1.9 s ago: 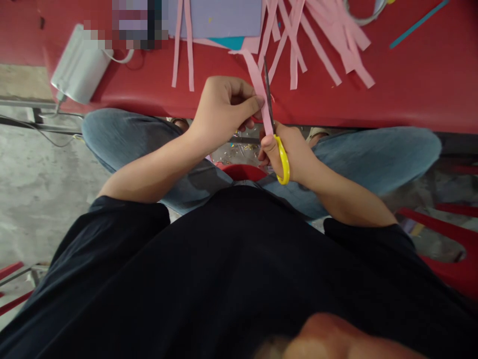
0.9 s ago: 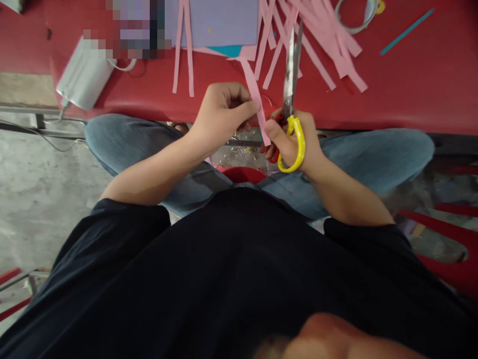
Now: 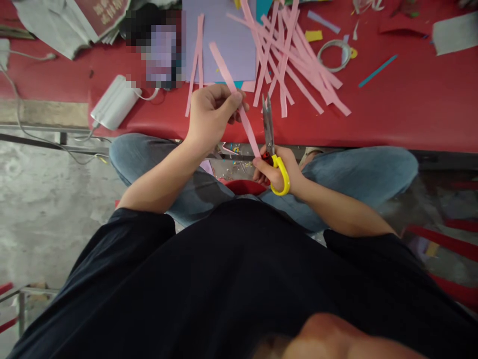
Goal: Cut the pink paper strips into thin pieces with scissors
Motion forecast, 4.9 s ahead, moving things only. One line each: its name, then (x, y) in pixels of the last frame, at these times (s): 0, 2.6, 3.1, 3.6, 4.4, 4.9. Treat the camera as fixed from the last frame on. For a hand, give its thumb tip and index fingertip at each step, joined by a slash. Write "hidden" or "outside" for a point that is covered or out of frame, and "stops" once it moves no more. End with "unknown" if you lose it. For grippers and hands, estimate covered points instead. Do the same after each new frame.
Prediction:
yellow and red handled scissors: (271, 152) (341, 111) (290, 107) (327, 64) (321, 103) (318, 101)
pink paper strip: (236, 98) (267, 91) (232, 102) (242, 84) (252, 58) (252, 58)
pink paper strip: hidden (309, 101) (263, 149) (277, 101) (291, 87) (291, 87)
pink paper strip: hidden hidden hidden hidden (305, 87) (271, 61)
left hand: (246, 85)/(242, 105) (278, 86)/(267, 100) (236, 111)/(224, 120) (236, 116)/(226, 126) (274, 164)/(266, 155) (272, 91)/(268, 94)
right hand: (246, 161)/(258, 161) (327, 103)/(312, 115) (265, 114)/(277, 117) (308, 58)/(309, 70) (284, 114)/(297, 106) (319, 88)/(290, 114)

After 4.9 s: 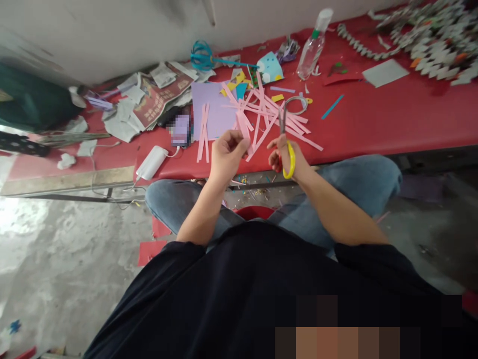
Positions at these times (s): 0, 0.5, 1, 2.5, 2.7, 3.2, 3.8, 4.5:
yellow and red handled scissors: (284, 138) (258, 168) (258, 174) stops
pink paper strip: (243, 126) (228, 136) (233, 140) (235, 137) (236, 137) (234, 138) stops
left hand: (248, 140)/(246, 142) (237, 143)/(235, 153) (241, 150)/(240, 158) (247, 155)/(243, 158) (247, 155)/(242, 159) (247, 152)/(243, 159) (248, 155)/(243, 158) (243, 150)/(240, 160)
right hand: (278, 132)/(270, 148) (248, 170)/(250, 176) (248, 176)/(250, 181) (249, 178)/(251, 183) (249, 177)/(252, 183) (248, 176)/(253, 183) (246, 178)/(253, 184) (244, 178)/(251, 185)

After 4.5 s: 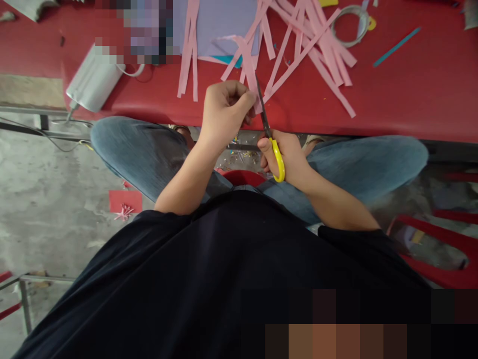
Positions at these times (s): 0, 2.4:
pink paper strip: (248, 62) (254, 81)
left hand: (258, 88)/(249, 106) (266, 98)/(251, 120)
right hand: (255, 137)/(255, 149) (260, 146)/(259, 154)

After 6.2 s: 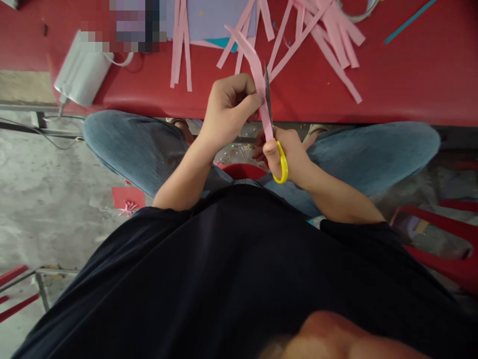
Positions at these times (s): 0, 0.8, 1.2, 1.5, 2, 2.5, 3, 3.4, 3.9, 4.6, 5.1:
yellow and red handled scissors: (273, 134) (271, 133) (274, 130) (273, 129) (270, 135) (285, 129) (303, 115) (289, 125) (278, 132) (285, 125) (284, 121)
pink paper strip: (258, 76) (256, 73) (254, 83) (241, 80) (239, 83) (239, 80) (261, 92) (261, 95) (252, 72) (238, 70) (241, 63)
left hand: (264, 93)/(250, 110) (257, 97)/(252, 110) (254, 96)/(246, 108) (238, 81)/(226, 96) (238, 86)/(243, 91) (237, 92)/(234, 95) (259, 99)/(257, 114) (266, 82)/(260, 98) (253, 71)/(248, 91) (245, 65)/(233, 92) (257, 70)/(239, 93)
right hand: (262, 144)/(258, 149) (260, 143)/(260, 149) (262, 137)/(257, 147) (261, 128)/(254, 142) (300, 136)/(251, 159) (307, 124)/(262, 146) (258, 133)/(273, 119) (249, 149)/(264, 131) (249, 153)/(257, 140) (252, 146)/(264, 133) (260, 128)/(263, 131)

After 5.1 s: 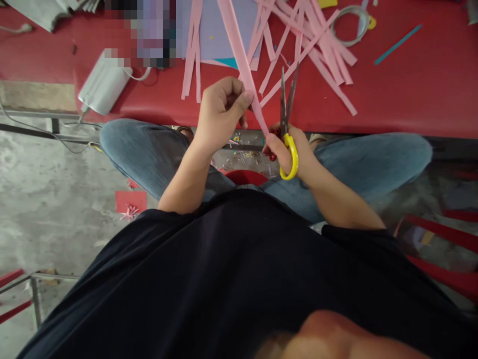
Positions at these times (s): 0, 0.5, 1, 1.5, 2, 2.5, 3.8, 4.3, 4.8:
yellow and red handled scissors: (285, 130) (273, 140) (273, 139) (273, 138) (273, 137) (273, 136) (274, 141) (278, 139) (279, 140)
pink paper strip: (247, 80) (258, 88) (262, 94) (264, 96) (261, 96) (260, 97) (267, 100) (271, 101) (272, 102)
left hand: (261, 86)/(245, 105) (269, 97)/(256, 113) (269, 101)/(259, 118) (274, 101)/(259, 119) (269, 101)/(257, 119) (265, 102)/(257, 118) (268, 106)/(258, 120) (270, 115)/(262, 128) (273, 117)/(263, 130)
right hand: (263, 135)/(266, 138) (258, 147)/(258, 150) unknown

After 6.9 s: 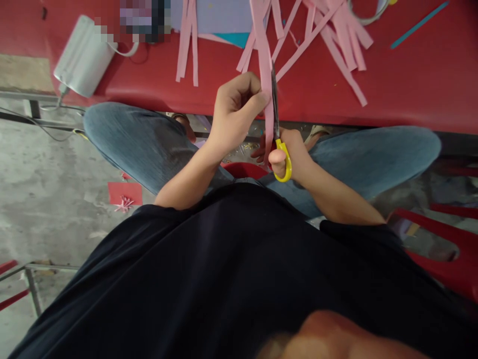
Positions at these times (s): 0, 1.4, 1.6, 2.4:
pink paper strip: (267, 83) (277, 93) (276, 92) (272, 93)
left hand: (264, 80)/(258, 110) (280, 110)/(263, 122) (280, 93)/(261, 115) (279, 93)/(259, 118)
right hand: (273, 161)/(261, 149) (271, 145)/(265, 144) (269, 144)/(261, 147) (266, 145)/(260, 148)

